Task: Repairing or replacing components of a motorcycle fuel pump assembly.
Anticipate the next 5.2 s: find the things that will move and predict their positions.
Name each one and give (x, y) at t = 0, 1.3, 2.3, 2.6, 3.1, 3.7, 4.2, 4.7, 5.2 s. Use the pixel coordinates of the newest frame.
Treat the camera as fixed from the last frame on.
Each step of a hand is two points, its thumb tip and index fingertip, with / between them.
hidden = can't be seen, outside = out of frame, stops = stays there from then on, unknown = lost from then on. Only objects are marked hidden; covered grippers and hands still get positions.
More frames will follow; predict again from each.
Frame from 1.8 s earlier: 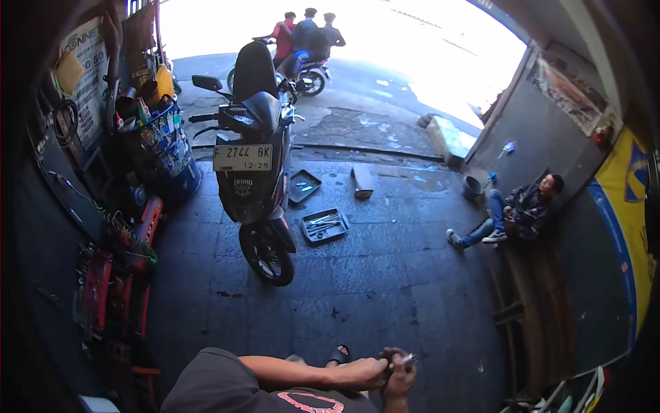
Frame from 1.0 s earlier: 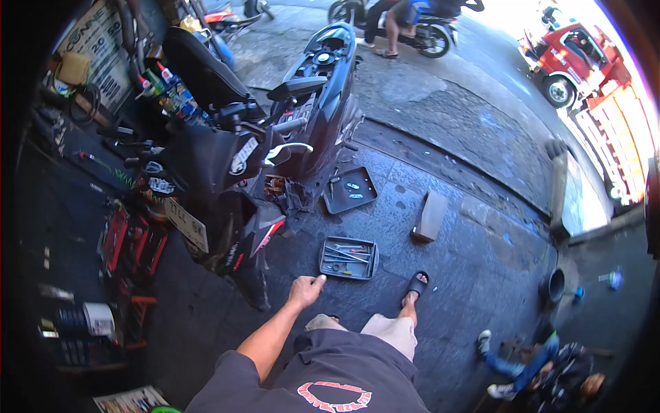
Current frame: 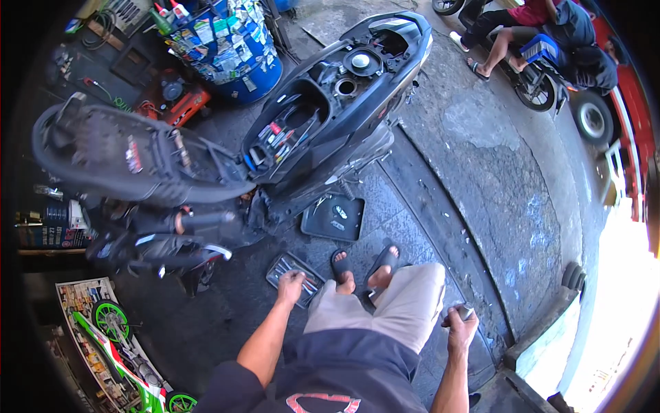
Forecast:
silver cylindrical fuel pump motor: (465, 313) (379, 250) (374, 241) (373, 235) (374, 230) (383, 227) (393, 224) (390, 226) (379, 244)
left hand: (302, 271)/(304, 274) (361, 245)/(356, 245) (351, 237)/(351, 237) (353, 233)/(351, 233) (364, 238)/(363, 237) (372, 235)/(370, 233) (382, 229)/(381, 225) (379, 231)/(378, 225) (369, 245)/(370, 240)
right hand: (452, 309)/(453, 310) (373, 256)/(376, 251) (370, 246)/(370, 243) (377, 231)/(367, 234) (381, 226)/(370, 228) (387, 226)/(376, 223) (396, 222)/(386, 215) (390, 224)/(385, 220) (385, 241)/(378, 239)

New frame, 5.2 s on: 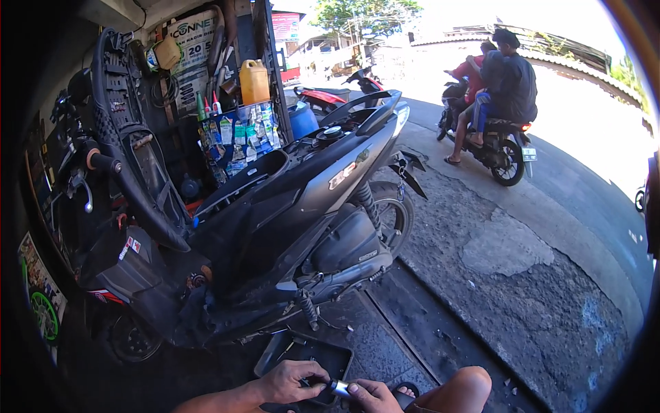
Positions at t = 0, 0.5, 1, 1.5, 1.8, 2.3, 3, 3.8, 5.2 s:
silver cylindrical fuel pump motor: (342, 389) (328, 393) (336, 400) (352, 398) (360, 396) (353, 385) hidden hidden (339, 377)
orange and white fuel pump housing: (196, 280) (196, 280) (196, 280) (196, 280) (196, 280) (196, 280) (211, 286) (180, 286) (297, 379)
left hand: (322, 387)/(327, 379) (316, 386)/(319, 380) (329, 387)/(328, 383) outside/(334, 412) (263, 319)/(257, 317) (216, 311)/(209, 314) (207, 283)/(204, 279) (163, 292)/(166, 289) (273, 370)/(298, 366)
right hand: (352, 383)/(343, 382) (333, 399)/(324, 389) (321, 408)/(326, 397) (339, 407)/(348, 390) (348, 404)/(355, 394) (345, 396)/(352, 387) (328, 391)/(337, 386) (318, 407)/(323, 397) (324, 391)/(323, 374)

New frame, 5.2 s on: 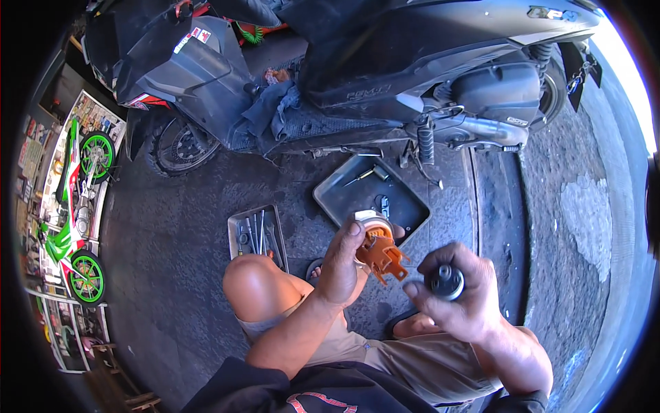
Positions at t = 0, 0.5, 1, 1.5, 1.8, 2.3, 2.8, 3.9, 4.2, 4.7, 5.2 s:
silver cylindrical fuel pump motor: (445, 282) (394, 304) (408, 281) (416, 281) (411, 297) (413, 305) (408, 311) (405, 309) (416, 298) (429, 289) (430, 282)
orange and white fuel pump housing: (378, 246) (364, 242) (362, 237) (361, 248) (363, 249) (358, 253) (357, 253) (356, 254) (360, 245) (370, 256) (386, 269)
left hand: (352, 220)/(387, 223) (352, 238)/(368, 218) (346, 247)/(356, 216) (352, 274)/(355, 222) (363, 277)/(356, 226) (369, 283)/(353, 232) (361, 279)/(355, 233) (362, 275)/(346, 241) (354, 257)/(352, 233) (370, 259)/(368, 243) (392, 306)/(397, 277)
right hand: (414, 291)/(427, 266) (382, 321)/(382, 273) (379, 293)/(381, 276) (384, 291)/(392, 287) (386, 299)/(396, 288) (387, 306)/(398, 297) (384, 306)/(397, 295) (384, 305)/(394, 293) (391, 297)/(401, 289) (400, 294)/(410, 282) (400, 293)/(405, 290)

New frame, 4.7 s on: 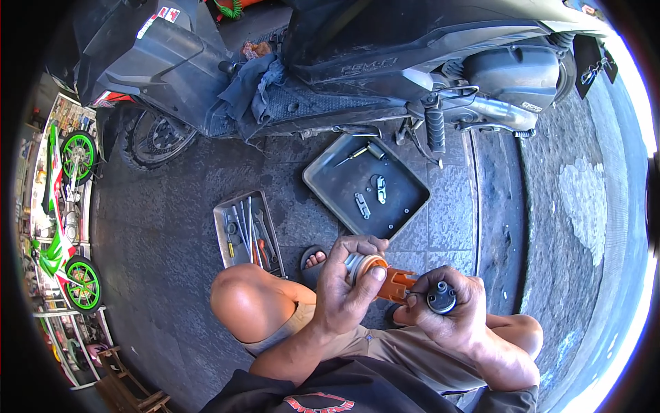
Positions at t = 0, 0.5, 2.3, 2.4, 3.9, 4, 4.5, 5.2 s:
orange and white fuel pump housing: (379, 277) (395, 289) (388, 318) (389, 319) (387, 321) (388, 321) (385, 309) (378, 314)
left hand: (375, 267)/(371, 246) (400, 317)/(405, 286) (388, 317)/(392, 312) (389, 318)/(394, 313) (401, 323)/(400, 309) (401, 322)/(401, 310) (399, 320)/(401, 316) (393, 316)/(391, 312)
right hand: (409, 303)/(419, 291) (410, 303)/(413, 298) (420, 326)/(426, 291) (421, 325)/(425, 294) (413, 325)/(415, 314) (413, 326)/(415, 314) (432, 324)/(429, 286) (426, 317)/(432, 281)

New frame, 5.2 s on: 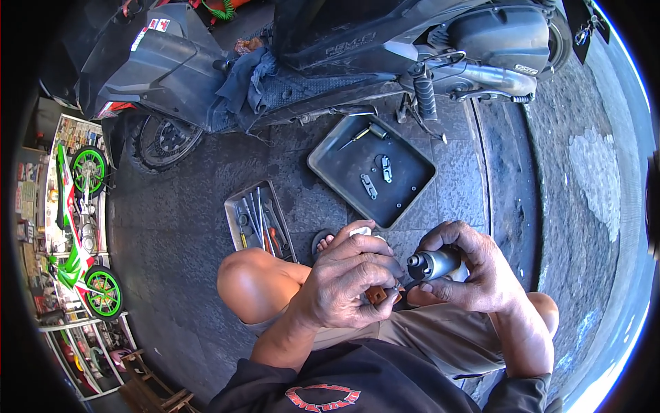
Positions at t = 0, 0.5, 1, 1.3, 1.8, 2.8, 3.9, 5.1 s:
silver cylindrical fuel pump motor: (434, 264) (428, 270) (441, 265) (445, 263) (442, 256) (440, 252) (434, 276) (433, 275)
orange and white fuel pump housing: (374, 287) (380, 290) (371, 289) (379, 290) (384, 297) (381, 292) (386, 306) (384, 304)
left hand: (391, 289)/(387, 284) (384, 293)/(387, 282) (368, 283)/(370, 273) (378, 291)/(385, 285) (395, 297)/(400, 292) (390, 290)/(392, 281) (398, 310)/(400, 300) (399, 307)/(400, 299)
right hand: (426, 290)/(430, 251) (426, 295)/(421, 259) (450, 271)/(432, 247) (453, 278)/(433, 243) (453, 268)/(440, 234) (447, 265)/(439, 225) (428, 260)/(423, 259) (433, 262)/(424, 253)

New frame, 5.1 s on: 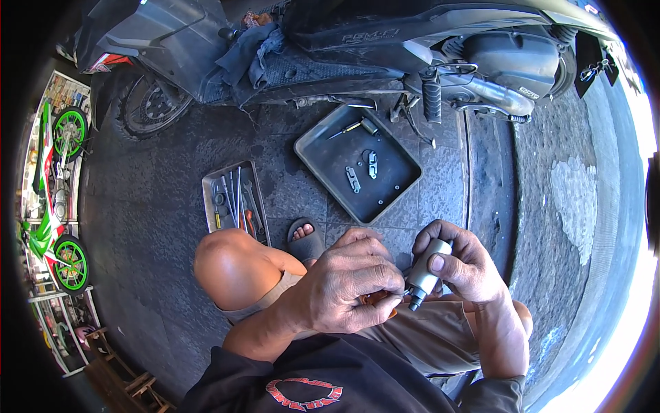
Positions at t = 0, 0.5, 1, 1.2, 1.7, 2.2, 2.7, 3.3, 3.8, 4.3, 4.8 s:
silver cylindrical fuel pump motor: (427, 272) (427, 268) (430, 269) (431, 269) (433, 271) (436, 275) (436, 275) (438, 276) (440, 278) (424, 296) (416, 307)
orange and white fuel pump housing: (377, 297) (375, 298) (374, 294) (377, 294) (379, 292) (382, 291) (382, 293) (384, 287) (394, 274) (372, 241) (372, 243)
left hand: (392, 301)/(394, 293) (392, 300)/(397, 289) (394, 301)/(393, 289) (395, 300)/(395, 288) (395, 299)/(393, 286) (398, 303)/(396, 291) (398, 302)/(395, 290) (399, 302)/(398, 283) (392, 243)/(407, 248) (350, 230)/(375, 214) (352, 244)/(371, 208)
right hand: (430, 258)/(418, 249) (428, 257)/(418, 246) (432, 266)/(424, 245) (432, 266)/(425, 244) (434, 271)/(429, 247) (433, 279)/(431, 254) (430, 281)/(433, 256) (432, 282)/(435, 257) (430, 291)/(443, 256) (404, 316)/(441, 286) (402, 323)/(438, 313)

